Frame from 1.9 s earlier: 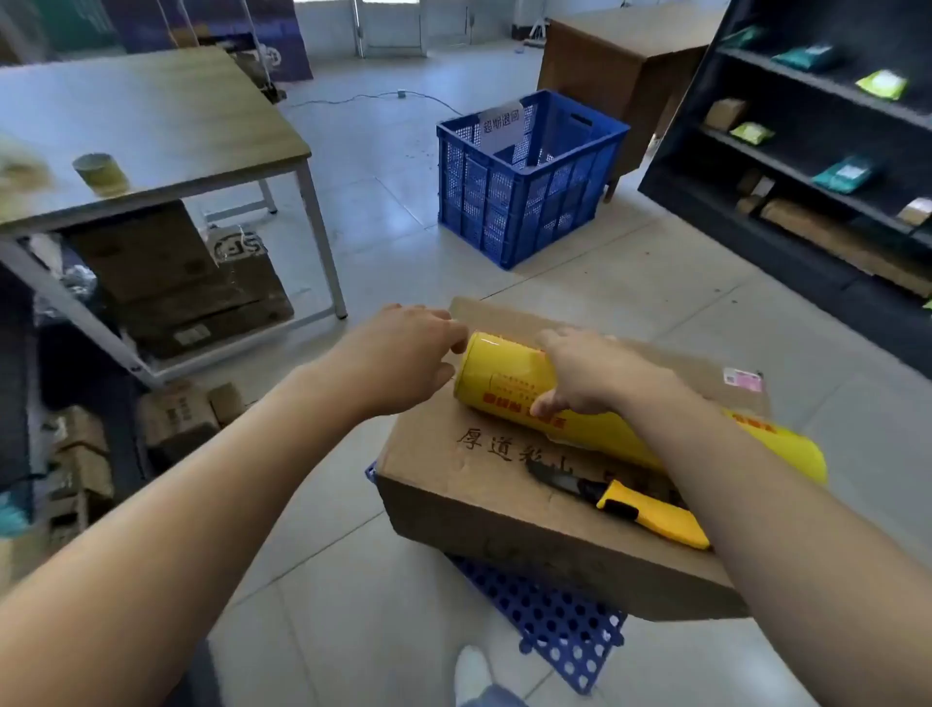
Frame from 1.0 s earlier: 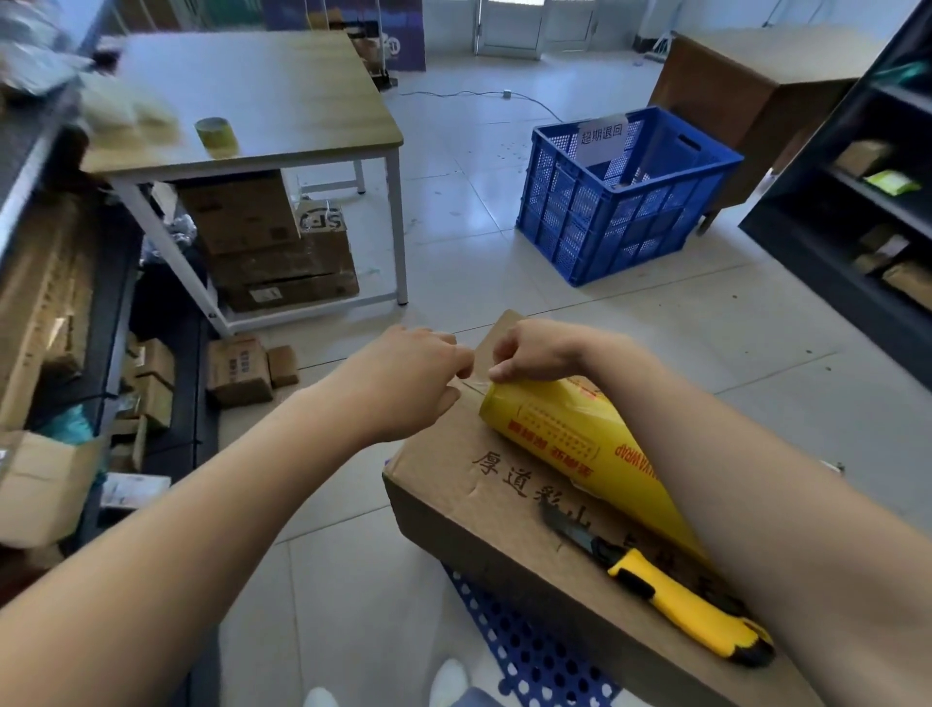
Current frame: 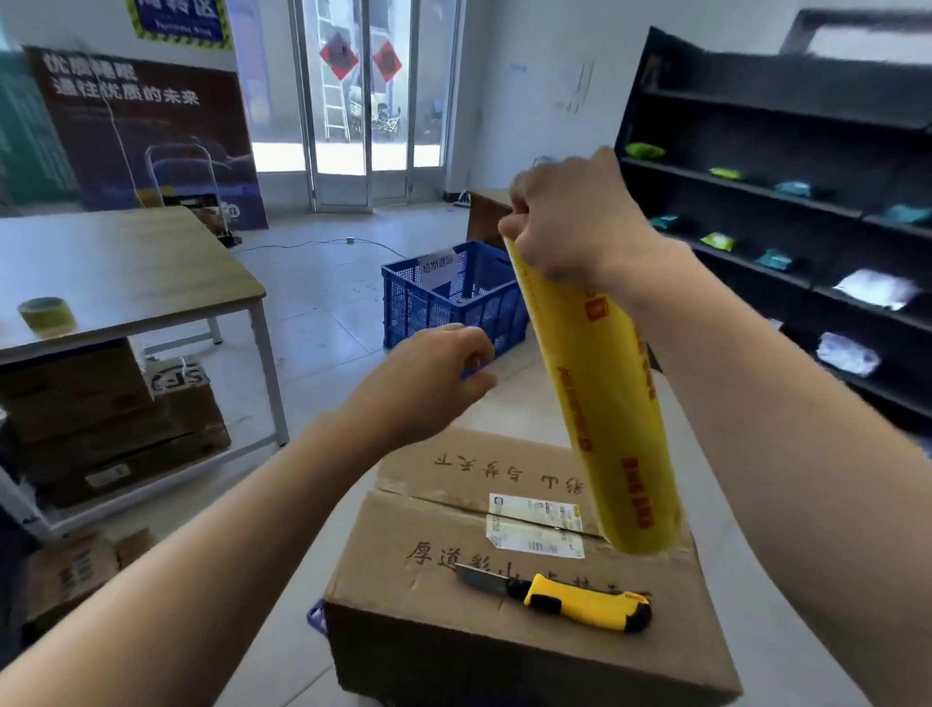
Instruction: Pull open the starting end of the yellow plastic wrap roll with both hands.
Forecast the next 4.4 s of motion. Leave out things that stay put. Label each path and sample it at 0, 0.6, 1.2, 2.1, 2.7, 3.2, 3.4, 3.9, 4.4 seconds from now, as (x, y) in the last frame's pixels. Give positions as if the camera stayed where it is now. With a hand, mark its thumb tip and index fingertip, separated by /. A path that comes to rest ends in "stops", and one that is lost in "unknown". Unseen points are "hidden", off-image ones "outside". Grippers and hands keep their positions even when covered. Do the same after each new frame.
yellow plastic wrap roll: (600, 394) (156, 525) (19, 662) (122, 683) (124, 700) outside outside outside outside
left hand: (500, 367)/(496, 353) (119, 393)/(119, 399) (44, 527)/(43, 540) (140, 605)/(138, 613) (141, 617)/(126, 629) (140, 641)/(138, 640) (136, 645)/(120, 652) (118, 664)/(108, 665) (76, 606)/(81, 605)
right hand: (496, 204)/(512, 209) (66, 241)/(104, 272) (45, 416)/(77, 446) (160, 474)/(197, 502) (180, 492)/(214, 510) (176, 518)/(218, 535) (180, 528)/(217, 555) (193, 539)/(215, 572) (124, 556)/(139, 559)

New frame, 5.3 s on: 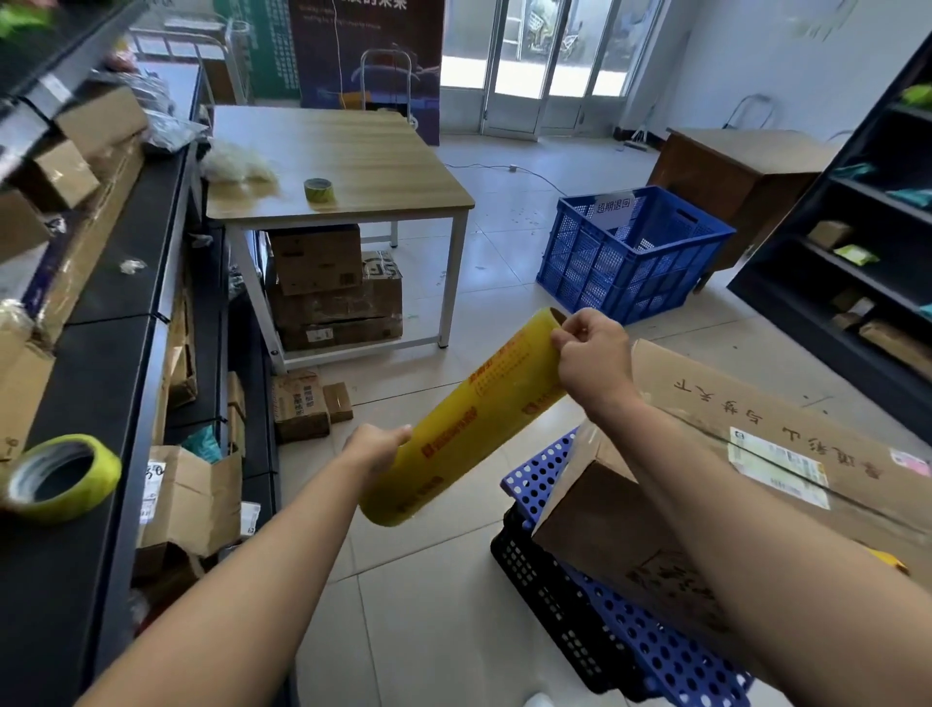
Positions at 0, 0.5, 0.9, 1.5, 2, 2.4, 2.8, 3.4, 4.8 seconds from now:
yellow plastic wrap roll: (466, 418) (482, 402) (477, 355) (476, 469) (507, 391) (517, 423) (522, 444) (535, 446) (515, 453)
left hand: (413, 424)/(390, 441) (344, 395)/(336, 417) (346, 267)/(352, 283) (506, 318)/(498, 319) (465, 409)/(469, 383) (462, 437)/(466, 446) (461, 457)/(467, 465) (452, 499)/(463, 493) (433, 493)/(430, 499)
right hand: (555, 328)/(554, 336) (622, 361)/(615, 360) (590, 363)/(602, 362) (488, 354)/(487, 333) (585, 298)/(597, 299) (585, 319)/(602, 321) (580, 342)/(593, 344) (608, 356)/(624, 357) (591, 366)/(603, 369)

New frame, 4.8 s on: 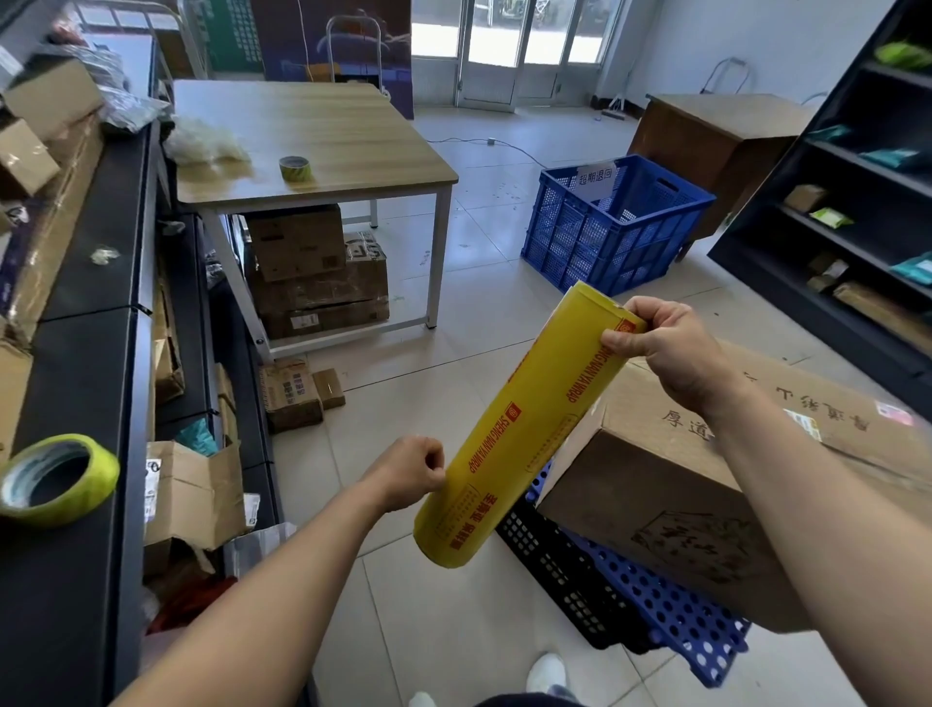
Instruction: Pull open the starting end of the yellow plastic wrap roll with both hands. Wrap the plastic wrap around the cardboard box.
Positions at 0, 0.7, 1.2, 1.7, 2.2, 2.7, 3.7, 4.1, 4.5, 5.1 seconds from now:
yellow plastic wrap roll: (526, 426) (502, 423) (521, 390) (529, 359) (465, 339) (482, 334) (494, 382) (505, 401) (508, 414) (524, 409)
left hand: (443, 471)/(441, 477) (419, 434)/(429, 434) (458, 384)/(446, 399) (451, 376)/(467, 374) (460, 314)/(459, 317) (500, 305)/(493, 309) (532, 318)/(533, 321) (556, 358)/(558, 356) (583, 378)/(587, 380) (594, 392)/(599, 387)
right hand: (601, 334)/(615, 336) (593, 324)/(594, 324) (588, 270)/(605, 285) (567, 280)/(581, 286) (536, 280)/(535, 282) (547, 282)/(553, 289) (543, 341)/(553, 341) (536, 392)/(550, 396) (532, 416)/(545, 412) (530, 408)/(552, 398)

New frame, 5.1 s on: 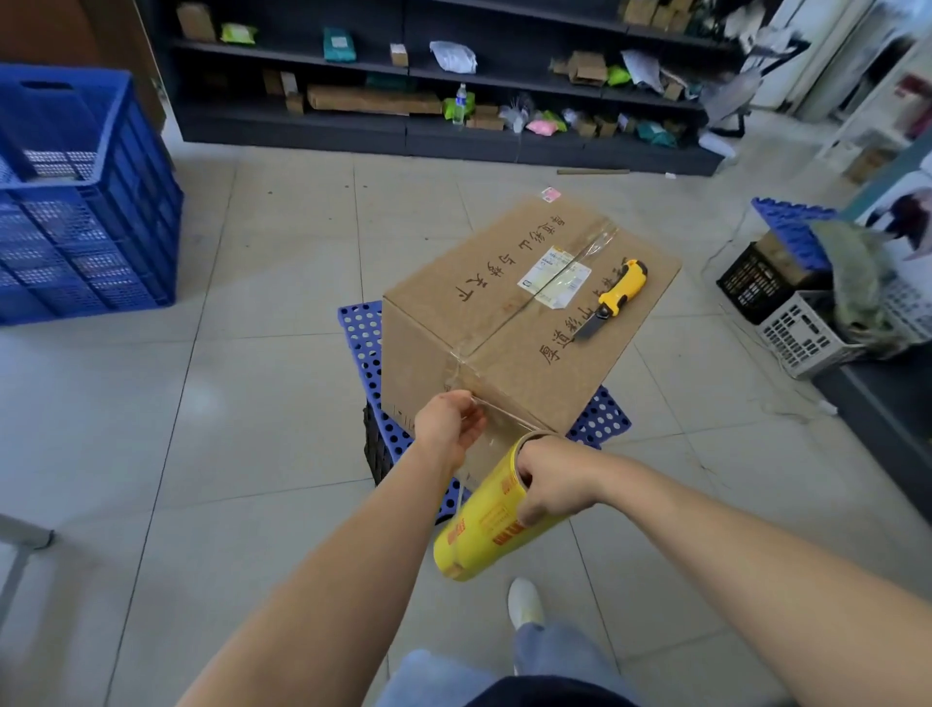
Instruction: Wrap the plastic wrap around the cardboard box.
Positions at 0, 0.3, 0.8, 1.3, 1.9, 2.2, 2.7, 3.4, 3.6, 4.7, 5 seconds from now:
yellow plastic wrap roll: (495, 516) (489, 521) (491, 523) (477, 522) (488, 521) (478, 520) (488, 517) (474, 503) (476, 500) (480, 499) (482, 492)
left hand: (473, 408)/(477, 400) (484, 398)/(476, 388) (469, 432)/(487, 411) (447, 496)/(452, 480) (453, 517)/(455, 521) (433, 504)/(434, 508) (435, 563)/(434, 558) (405, 534)/(402, 534) (412, 545)/(413, 548) (423, 557)/(416, 558) (420, 552)/(418, 563)
right hand: (521, 515)/(540, 487) (512, 511)/(529, 482) (512, 515)/(533, 478) (506, 507)/(524, 475) (500, 503)/(518, 471) (506, 499)/(526, 468) (498, 491)/(521, 458) (493, 480)/(517, 454) (487, 470)/(511, 457) (481, 456)/(505, 439) (475, 455)/(490, 449)

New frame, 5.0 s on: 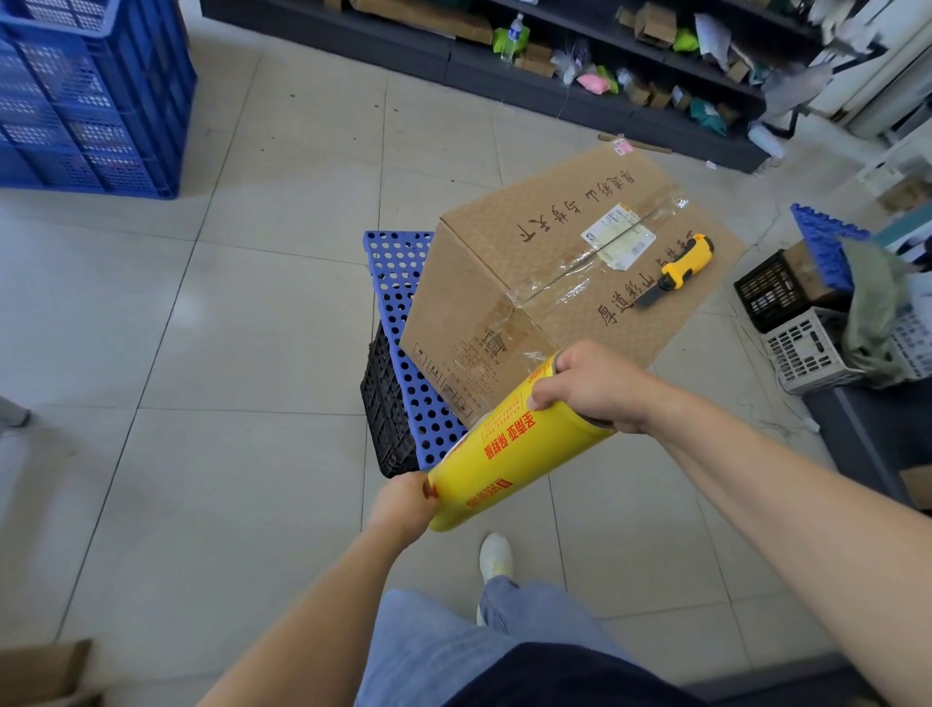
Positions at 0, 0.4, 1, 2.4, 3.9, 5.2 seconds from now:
yellow plastic wrap roll: (513, 445) (501, 437) (492, 440) (494, 436) (489, 441) (521, 481)
left hand: (427, 494)/(426, 504) (413, 479)/(401, 486) (399, 473)/(386, 467) (392, 474)/(380, 477) (364, 482)/(369, 470) (363, 480)/(365, 476)
right hand: (525, 405)/(543, 402) (537, 415)/(571, 389) (530, 387)/(569, 382) (547, 420)/(577, 412) (568, 428)/(588, 423) (622, 456)/(632, 449)

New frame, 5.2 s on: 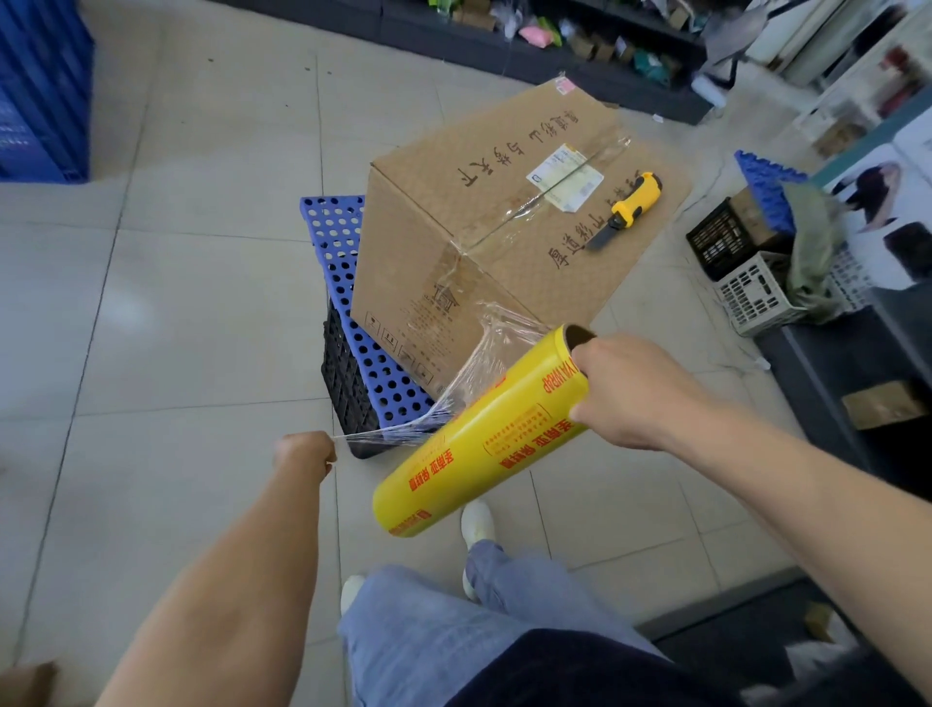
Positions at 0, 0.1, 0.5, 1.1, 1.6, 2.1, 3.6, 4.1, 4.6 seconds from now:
yellow plastic wrap roll: (485, 437) (490, 435) (493, 430) (495, 430) (508, 426) (513, 424) stops
left hand: (324, 458)/(326, 454) (328, 445)/(331, 438) (343, 462)/(339, 458) (456, 413)/(466, 389) (426, 404)/(432, 407) (420, 363)/(417, 378) (432, 384)/(428, 382) (403, 398)/(399, 390) (423, 393)/(432, 385)
right hand: (580, 394)/(589, 385) (586, 401)/(587, 391) (563, 400)/(562, 391) (562, 398)/(555, 392) (573, 399)/(562, 386) (604, 422)/(586, 412) (586, 421)/(578, 415) (577, 422)/(578, 420) (577, 421)/(574, 415)

